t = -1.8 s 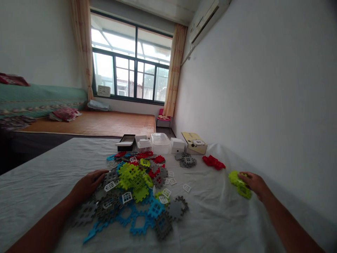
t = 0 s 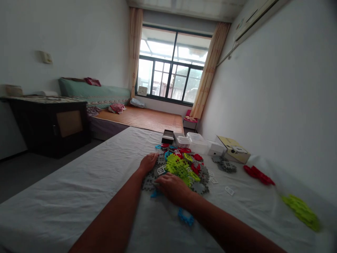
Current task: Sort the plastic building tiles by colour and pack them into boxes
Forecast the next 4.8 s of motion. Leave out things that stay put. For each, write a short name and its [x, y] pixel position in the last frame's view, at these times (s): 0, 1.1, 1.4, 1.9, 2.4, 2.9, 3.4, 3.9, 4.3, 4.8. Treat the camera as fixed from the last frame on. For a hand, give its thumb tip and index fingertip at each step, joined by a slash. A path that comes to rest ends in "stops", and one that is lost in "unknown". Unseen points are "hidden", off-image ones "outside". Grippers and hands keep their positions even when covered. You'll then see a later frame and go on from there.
blue square frame tile: hidden hidden hidden [171, 145] [176, 144] [264, 193] stops
right hand: [159, 186]/[156, 185] [190, 160]/[188, 157] [191, 163]/[188, 163] [175, 150]/[171, 148] [178, 148]/[175, 146] [265, 192]/[260, 191] [256, 197]/[251, 189] [291, 201]/[287, 197] [237, 184]/[231, 178] [195, 159]/[192, 155]

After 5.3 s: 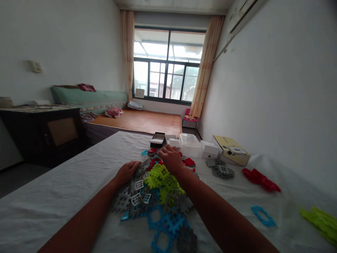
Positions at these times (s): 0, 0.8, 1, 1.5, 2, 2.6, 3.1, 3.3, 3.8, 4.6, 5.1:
blue toothed tile: [162, 153] [265, 206] [273, 210] stops
white window insert: [224, 202] [224, 202] [224, 202] [224, 202] [224, 202] [224, 202] [223, 200] [222, 202] [221, 190] hidden hidden
white window insert: [203, 180] [203, 180] [203, 180] [207, 181] [211, 182] [218, 184] [219, 189] [219, 189] [219, 189] hidden hidden
right hand: [161, 158]/[159, 157] [253, 207]/[246, 195] [227, 193]/[222, 187] [202, 190]/[199, 182] [205, 183]/[203, 181] [215, 183]/[213, 183] [227, 210]/[223, 201] [228, 210]/[221, 199] [218, 183]/[217, 180] [210, 185]/[206, 179] [199, 197]/[196, 193]

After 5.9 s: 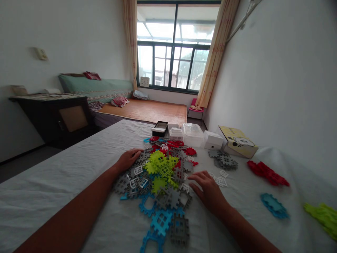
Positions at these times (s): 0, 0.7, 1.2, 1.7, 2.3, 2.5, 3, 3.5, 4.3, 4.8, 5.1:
dark grey square window tile: [180, 230] [180, 230] [180, 230] [180, 230] [180, 230] [180, 230] [179, 230] [226, 161] [229, 163] [229, 163] hidden
small grey frame tile: hidden hidden hidden hidden hidden hidden hidden hidden [188, 171] [189, 171] [207, 161]
right hand: [190, 185]/[187, 180] [206, 176]/[205, 176] [192, 185]/[190, 182] [196, 190]/[196, 186] [192, 192]/[188, 180] [193, 190]/[191, 179] outside/[174, 218] [228, 163]/[232, 156] [208, 179]/[204, 177] [190, 184]/[183, 176] [214, 164]/[210, 159]

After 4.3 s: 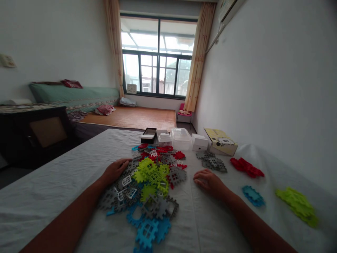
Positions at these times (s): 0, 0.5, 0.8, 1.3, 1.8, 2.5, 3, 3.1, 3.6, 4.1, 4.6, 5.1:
small grey frame tile: [177, 175] [178, 176] [194, 164] [201, 155] hidden hidden hidden hidden hidden hidden hidden hidden
small grey toothed tile: hidden hidden [185, 179] [185, 179] [200, 154] [200, 157] hidden hidden hidden hidden hidden hidden
small grey toothed tile: hidden hidden [175, 172] [175, 172] [175, 172] [175, 174] [197, 159] [205, 158] [203, 158] hidden hidden hidden
red triangle tile: [182, 167] [182, 167] [182, 167] [182, 167] [182, 167] [182, 167] [182, 167] [182, 167] [182, 167] [182, 169] [182, 171] [238, 156]
right hand: [196, 181]/[193, 179] [179, 188]/[173, 181] [200, 165]/[197, 161] [193, 170]/[192, 166] [202, 158]/[200, 159] [177, 179]/[175, 173] [201, 156]/[200, 157] [209, 154]/[208, 153] [179, 178]/[175, 176] [179, 176]/[175, 170] [185, 175]/[181, 170] [237, 156]/[238, 157]

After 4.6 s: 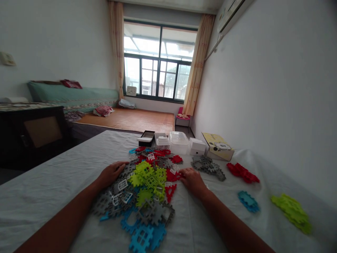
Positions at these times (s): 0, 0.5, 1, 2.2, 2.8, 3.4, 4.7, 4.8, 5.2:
red triangle tile: [179, 175] [234, 161] [240, 170] hidden hidden hidden hidden hidden hidden
red triangle frame tile: [170, 191] [170, 191] [170, 193] [235, 170] hidden hidden hidden hidden hidden
white window insert: hidden hidden hidden [174, 187] [175, 187] [191, 180] [198, 187] hidden hidden
blue square window tile: [141, 238] [141, 238] [141, 238] hidden [158, 214] stops
right hand: [182, 179]/[178, 174] [233, 161]/[234, 162] [177, 192]/[166, 190] unknown

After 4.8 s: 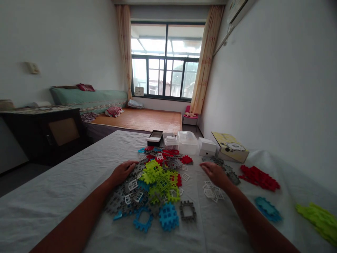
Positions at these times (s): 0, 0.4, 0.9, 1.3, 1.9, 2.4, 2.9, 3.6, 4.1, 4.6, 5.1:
small lime green tile: hidden hidden hidden hidden hidden hidden hidden hidden [173, 194] [173, 194] [172, 186]
right hand: [202, 168]/[199, 169] [189, 181]/[188, 181] [185, 175]/[182, 167] [187, 175]/[185, 172] [192, 180]/[191, 176] [201, 176]/[203, 179] [186, 179]/[185, 180] [198, 180]/[197, 183] [182, 193]/[180, 190] [191, 180]/[188, 176] [170, 193]/[168, 191]

